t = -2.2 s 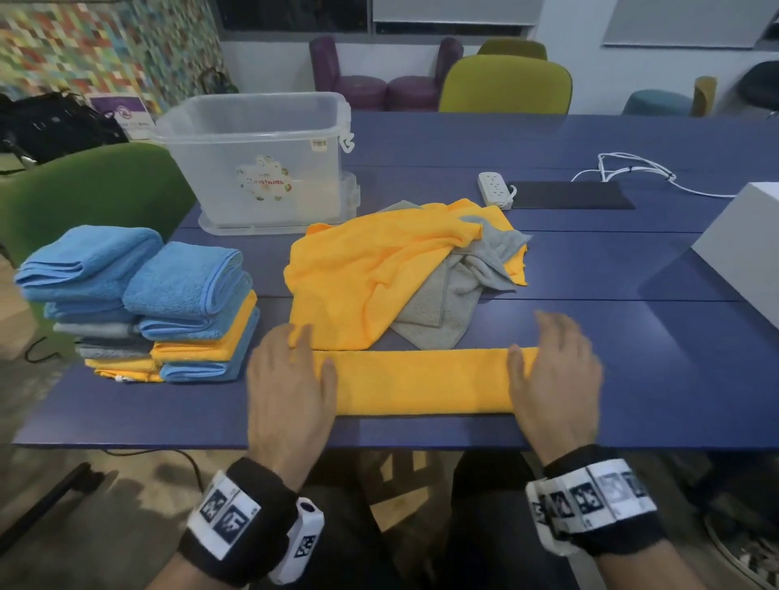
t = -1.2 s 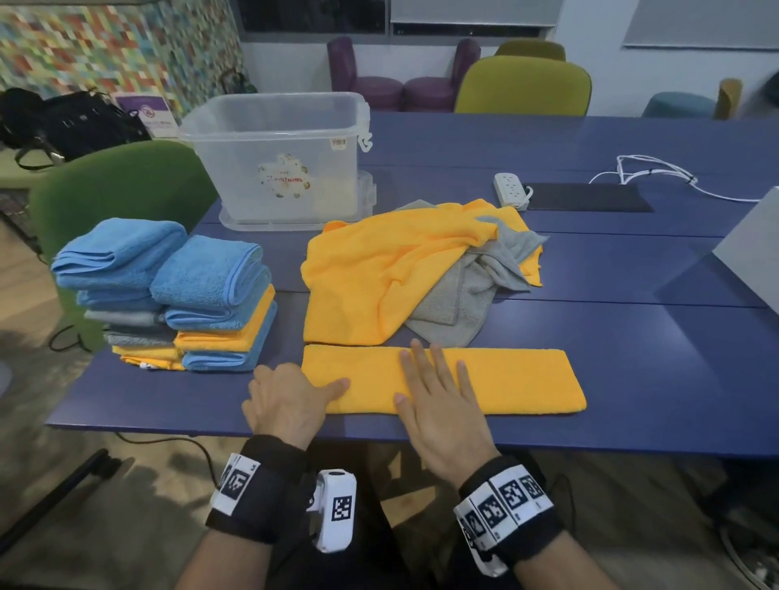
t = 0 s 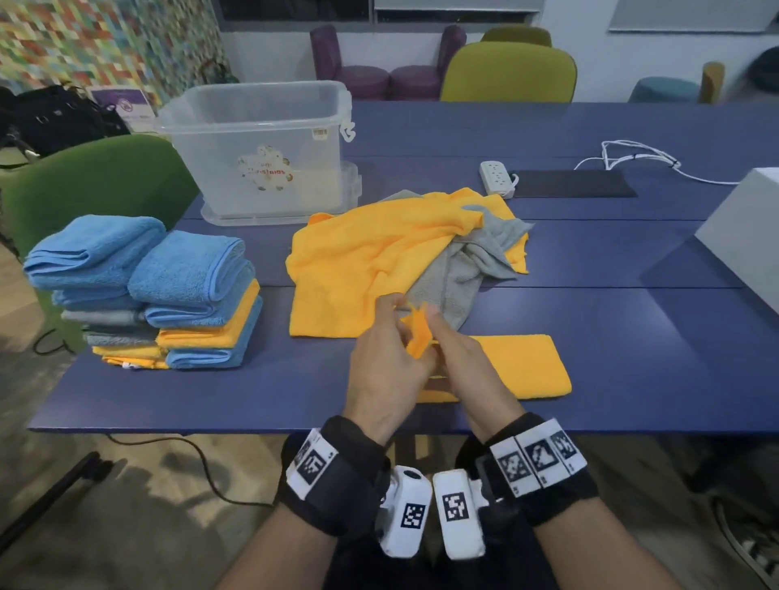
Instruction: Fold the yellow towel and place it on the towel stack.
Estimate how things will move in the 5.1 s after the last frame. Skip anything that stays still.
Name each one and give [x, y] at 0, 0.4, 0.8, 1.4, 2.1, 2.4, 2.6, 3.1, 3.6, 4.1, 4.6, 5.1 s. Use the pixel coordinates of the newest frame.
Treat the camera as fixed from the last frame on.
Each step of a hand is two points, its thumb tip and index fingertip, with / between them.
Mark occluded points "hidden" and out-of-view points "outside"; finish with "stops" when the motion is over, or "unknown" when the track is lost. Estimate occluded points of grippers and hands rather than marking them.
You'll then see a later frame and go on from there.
yellow towel: [493, 362] [484, 350] [477, 365] [477, 354] [404, 352] [394, 361] [402, 369] [262, 334] outside [62, 234] [95, 244] [98, 230]
left hand: [439, 341]/[411, 298] [441, 360]/[435, 331] [443, 379]/[449, 336] [455, 377]/[451, 343] [423, 390]/[368, 332] [400, 376]/[373, 371] [404, 390]/[387, 386] [330, 364]/[322, 339] [118, 244]/[143, 202] [152, 244]/[170, 260] [173, 264]/[168, 239] [163, 244]/[161, 225]
right hand: [426, 311]/[401, 333] [445, 355]/[437, 364] [519, 347]/[541, 340] [499, 332]/[513, 336] [402, 366]/[397, 353] [414, 372]/[399, 359] [438, 359]/[442, 336] [342, 293]/[368, 292] [204, 219]/[199, 165] [193, 241]/[203, 230] [203, 246]/[203, 234] [200, 221]/[201, 207]

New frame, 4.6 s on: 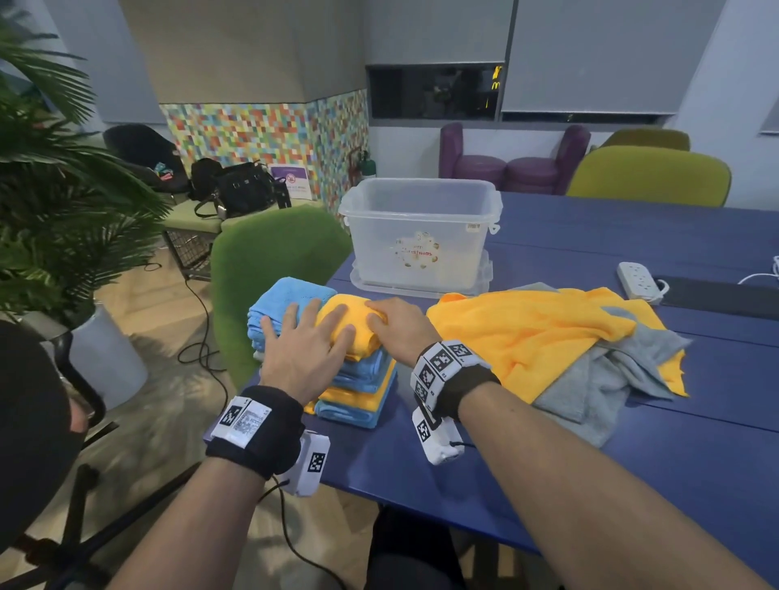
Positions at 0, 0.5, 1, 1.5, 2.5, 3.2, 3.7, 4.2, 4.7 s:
yellow towel: [353, 322] [364, 315] [376, 321] stops
yellow towel: [521, 333] [521, 333] [508, 341] [534, 328] [615, 311] [649, 336] [598, 407] [583, 435] [573, 441]
left hand: [349, 327]/[345, 304] [349, 310]/[345, 292] [431, 288]/[409, 261] [537, 380]/[510, 355] [468, 259]/[475, 255] [482, 167]/[474, 201] [470, 254]/[435, 282] [441, 378]/[450, 377] [453, 431]/[426, 410]
right hand: [370, 313]/[367, 302] [378, 295]/[376, 281] [504, 339]/[503, 324] [536, 336]/[537, 334] [706, 305]/[707, 276] outside [762, 278]/[763, 292] [732, 417]/[726, 427] [703, 462]/[709, 473]

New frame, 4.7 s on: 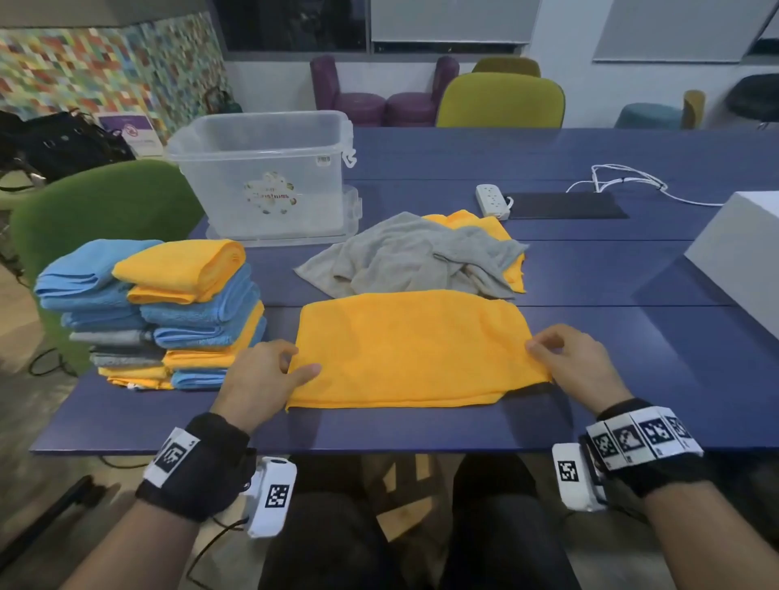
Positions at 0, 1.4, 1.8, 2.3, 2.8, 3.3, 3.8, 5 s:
yellow towel: [414, 348] [417, 354] [416, 355] [415, 373] [416, 384] [415, 385] [414, 397] [419, 399]
left hand: [321, 368]/[296, 355] [300, 381]/[287, 377] [304, 362]/[300, 365] [304, 393]/[281, 403] [393, 368]/[389, 339] [352, 375]/[329, 345] [335, 467]/[372, 406] [296, 367]/[284, 380]
right hand: [527, 341]/[532, 348] [534, 391]/[550, 393] [529, 367]/[538, 380] [537, 389]/[551, 405] [426, 375]/[428, 345] [481, 379]/[496, 345] [489, 453]/[450, 399] [533, 360]/[542, 369]

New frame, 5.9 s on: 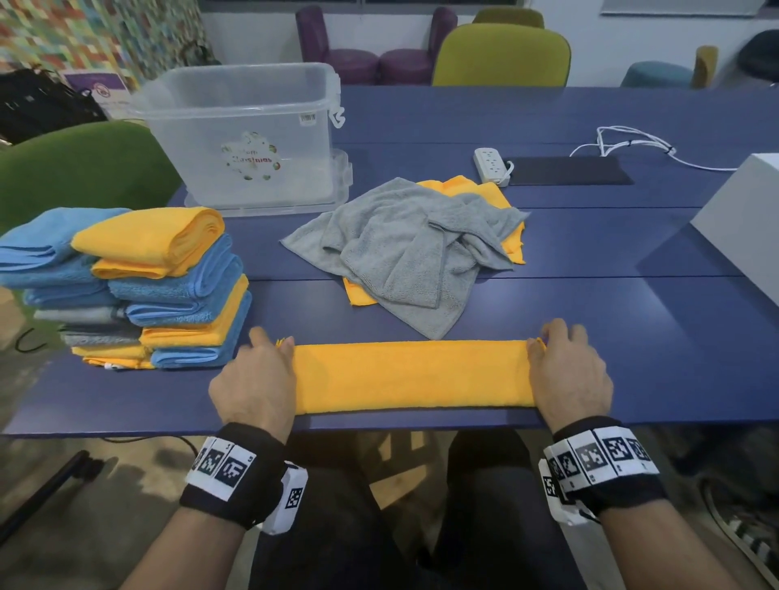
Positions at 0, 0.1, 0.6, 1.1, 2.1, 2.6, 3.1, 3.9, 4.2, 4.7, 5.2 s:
yellow towel: [413, 376] [409, 375] [407, 376] [409, 375] [451, 374] [452, 365] [461, 374] [461, 375] [460, 365] [407, 363] [391, 367]
left hand: [287, 339]/[261, 349] [279, 338]/[250, 342] [342, 361]/[320, 330] [296, 365]/[255, 371] [371, 338]/[344, 355] [439, 351]/[422, 361] [432, 371]/[422, 340] [448, 380]/[436, 338] [448, 380]/[436, 341] [430, 374]/[415, 319] [380, 366]/[364, 372]
right hand: [536, 340]/[550, 338] [533, 338]/[550, 321] [475, 362]/[479, 325] [443, 351]/[452, 311] [375, 370]/[365, 331] [458, 369]/[463, 347] [500, 367]/[510, 335] [525, 364]/[551, 385] [506, 328]/[516, 349] [382, 325]/[410, 354] [380, 387]/[383, 346]

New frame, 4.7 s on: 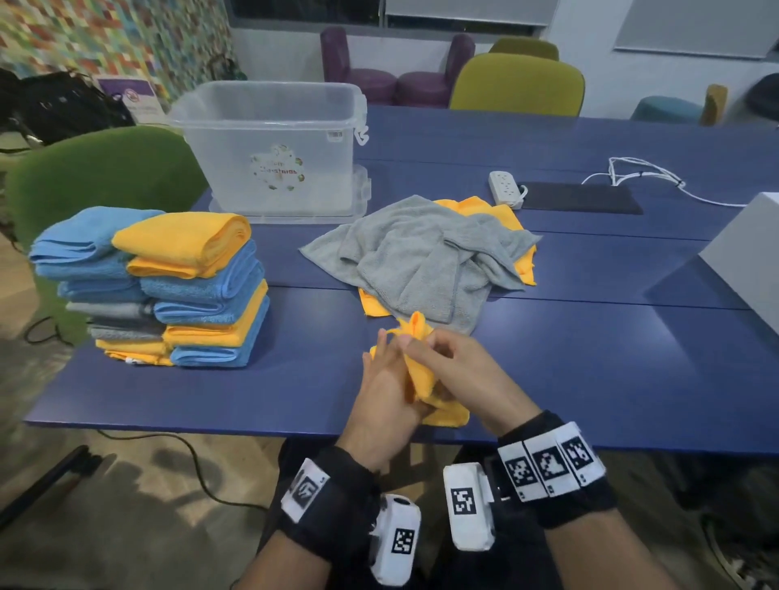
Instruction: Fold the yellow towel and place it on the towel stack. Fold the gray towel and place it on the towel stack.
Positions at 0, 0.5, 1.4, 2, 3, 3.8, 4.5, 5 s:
yellow towel: [422, 375] [402, 378] [246, 314] [270, 301] [282, 321] stops
gray towel: [424, 253] [424, 253] [424, 253] [424, 253] [431, 240] [418, 167] [473, 246] [436, 208]
left hand: [442, 387]/[430, 333] [393, 377]/[376, 382] [292, 351]/[251, 343] [288, 361]/[296, 314] [441, 297]/[434, 287] [323, 60]/[340, 81] [495, 225]/[459, 216] [362, 155]/[358, 166]
right hand: [400, 337]/[425, 367] [393, 398]/[398, 357] [307, 349]/[314, 308] [313, 356]/[307, 316] [462, 281]/[447, 271] [529, 181]/[501, 161] [471, 180]/[470, 183] [569, 148]/[542, 133]

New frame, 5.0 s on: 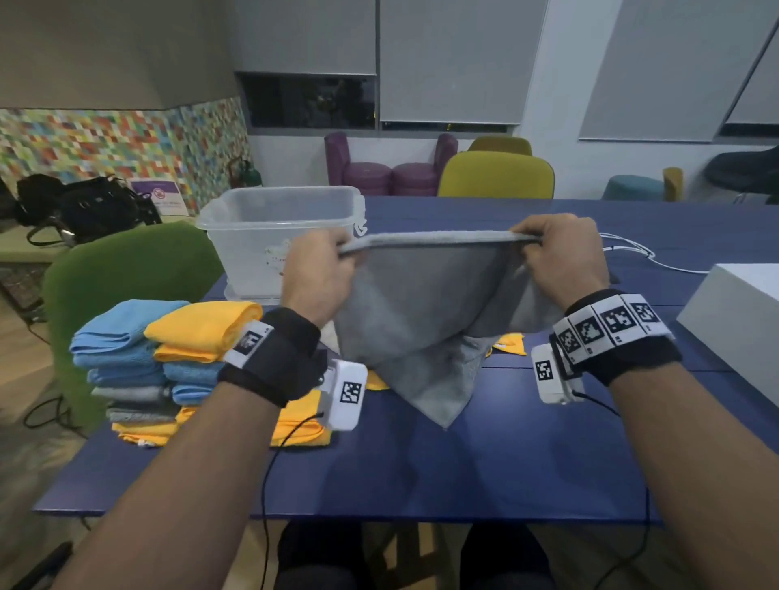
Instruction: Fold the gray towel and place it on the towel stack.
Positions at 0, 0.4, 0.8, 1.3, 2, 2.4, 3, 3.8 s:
gray towel: [426, 292] [401, 222] [413, 305] [413, 351] [416, 351] [410, 349] [421, 297] [487, 304]
left hand: [361, 253]/[358, 263] [327, 127]/[328, 143] [303, 188]/[310, 203] [360, 246]/[357, 274] [442, 267]/[417, 286] [407, 266]/[420, 273] [401, 249]/[395, 224] [406, 404]/[391, 404]
right hand: [532, 243]/[508, 231] [576, 216]/[563, 209] [559, 222]/[564, 233] [465, 258]/[477, 263] [432, 277]/[414, 269] [413, 264]/[412, 242] [451, 187]/[443, 191] [560, 157]/[548, 151]

